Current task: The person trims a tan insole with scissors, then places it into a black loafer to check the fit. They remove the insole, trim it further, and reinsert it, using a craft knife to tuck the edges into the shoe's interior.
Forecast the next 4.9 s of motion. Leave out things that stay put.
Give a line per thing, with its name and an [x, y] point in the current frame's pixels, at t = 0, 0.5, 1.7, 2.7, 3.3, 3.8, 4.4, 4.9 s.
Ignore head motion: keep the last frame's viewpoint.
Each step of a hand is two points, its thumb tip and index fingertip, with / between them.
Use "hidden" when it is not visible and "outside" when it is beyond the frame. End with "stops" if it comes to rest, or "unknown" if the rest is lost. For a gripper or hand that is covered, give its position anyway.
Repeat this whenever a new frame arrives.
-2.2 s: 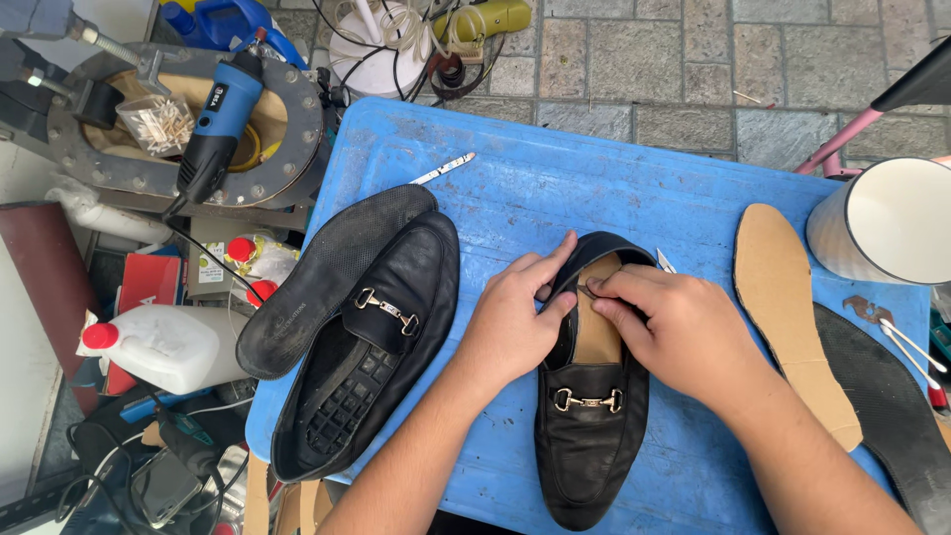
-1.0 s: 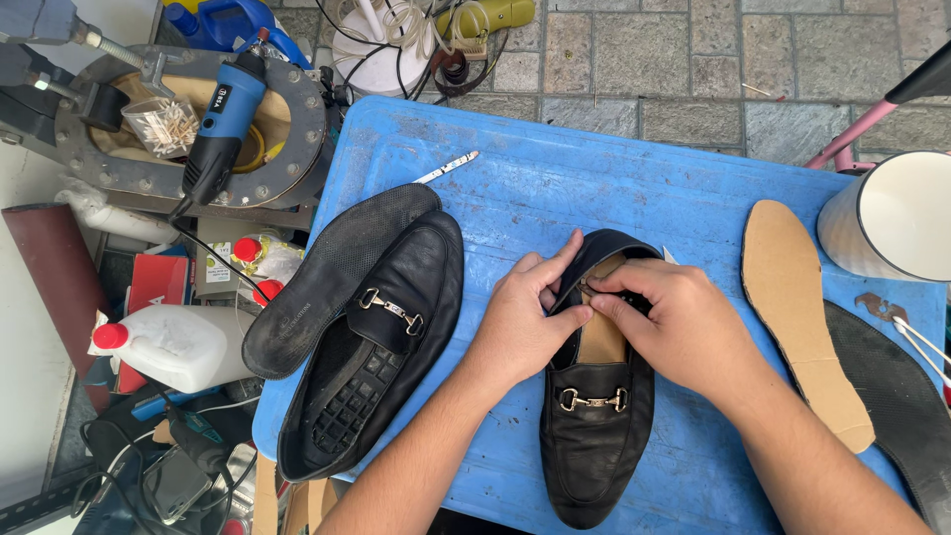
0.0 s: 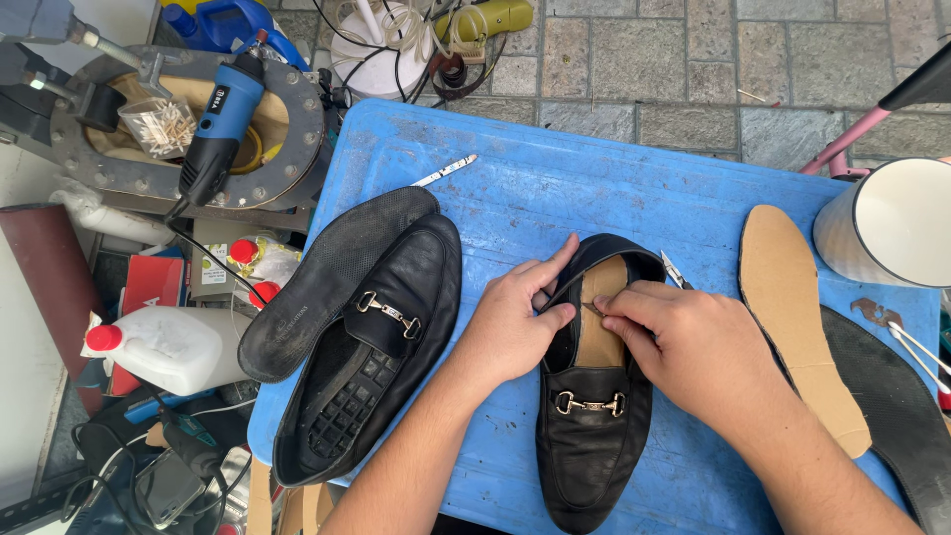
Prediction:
black loafer with tan insole: [594, 385] [591, 384] [640, 395] [646, 331] [644, 326] stops
black thread snips: [596, 309] [595, 304] [714, 330] [696, 335] [715, 341] [687, 335] [667, 371] [685, 328]
left hand: [573, 316]/[577, 233] [574, 318]/[580, 231] [580, 344]/[581, 267] [575, 346]/[581, 313] [573, 345]/[577, 312] [569, 341]/[581, 317] stops
right hand: [607, 324]/[602, 310] [604, 322]/[602, 308] [684, 355]/[677, 287] [632, 354]/[634, 320] [646, 357]/[652, 335] [625, 349]/[640, 335] [618, 368]/[618, 345] [627, 346]/[634, 339]

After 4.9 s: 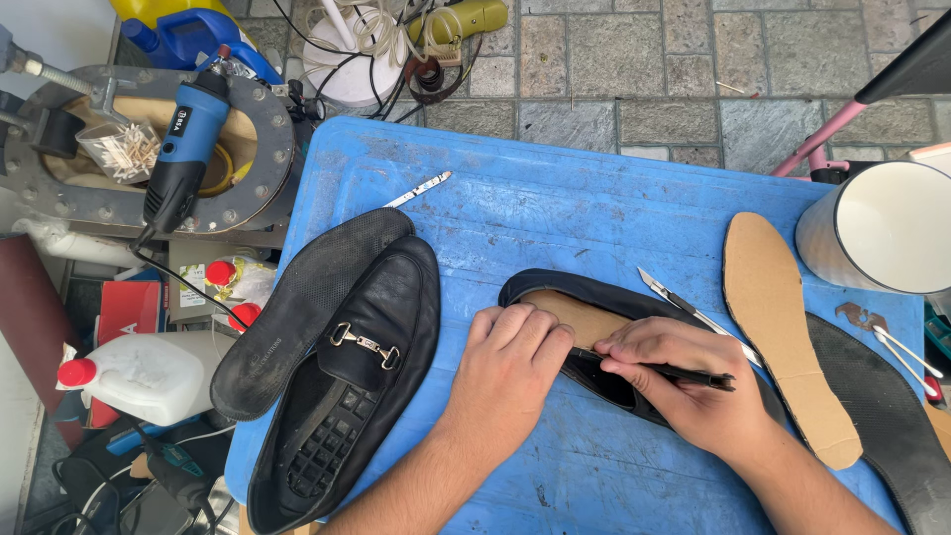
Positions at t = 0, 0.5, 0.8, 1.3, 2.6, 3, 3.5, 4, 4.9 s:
black loafer with tan insole: [627, 345] [627, 342] [627, 344] [628, 347] [621, 376] [624, 379] [622, 376] [619, 372] [614, 369]
black thread snips: [666, 372] [655, 406] [643, 421] [639, 394] [734, 459] stops
metal craft knife: [698, 317] [698, 317] [698, 317] [698, 317] [708, 329] [765, 347] [685, 366] [648, 357] [641, 377]
left hand: [555, 363]/[567, 337] [550, 359]/[563, 343] [552, 360]/[562, 343] [551, 361]/[566, 342] [625, 447]/[594, 402] [525, 385]/[523, 303] [553, 337]/[567, 234] [558, 337]/[564, 235] [557, 328]/[561, 249]
right hand: [611, 372]/[618, 365] [591, 382]/[599, 367] [585, 386]/[594, 369] [595, 374]/[597, 360] [687, 323]/[684, 289] [765, 322]/[751, 277] [652, 335]/[607, 310] [614, 346]/[600, 326] [610, 369]/[599, 343]

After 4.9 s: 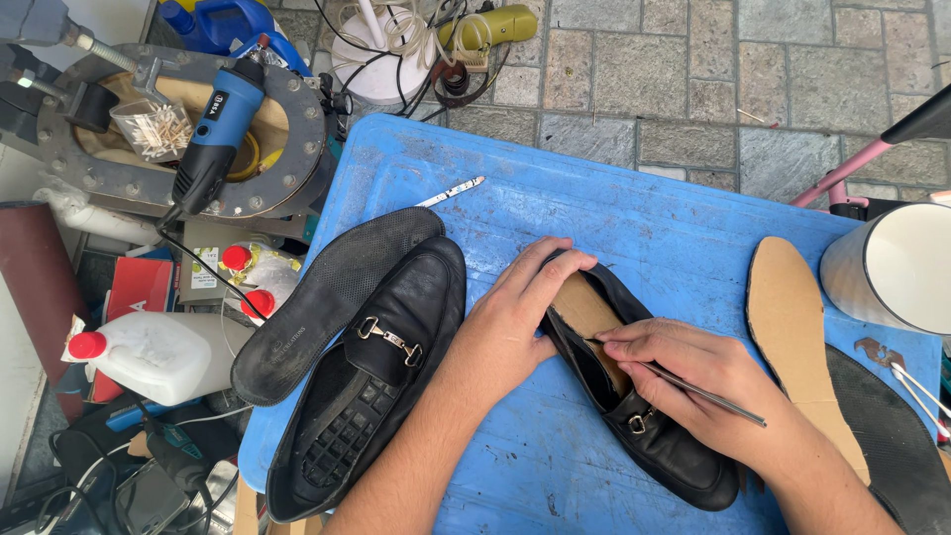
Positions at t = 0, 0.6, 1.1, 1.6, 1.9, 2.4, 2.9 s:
black loafer with tan insole: [632, 380] [630, 380] [631, 378] [633, 378] [633, 374] [575, 395] [579, 391]
metal craft knife: [681, 383] [689, 393] [691, 393] [700, 391] [746, 358] [772, 388] [659, 405]
left hand: [577, 336]/[589, 259] [569, 334]/[583, 262] [572, 332]/[581, 261] [571, 334]/[587, 259] [561, 350]/[532, 287] [577, 335]/[571, 305] [587, 466]/[545, 418]
right hand: [628, 380]/[618, 354] [638, 388]/[628, 360] [641, 392]/[634, 371] [648, 382]/[639, 368] [696, 335]/[686, 313] [683, 380]/[683, 359] [617, 411]/[611, 392]

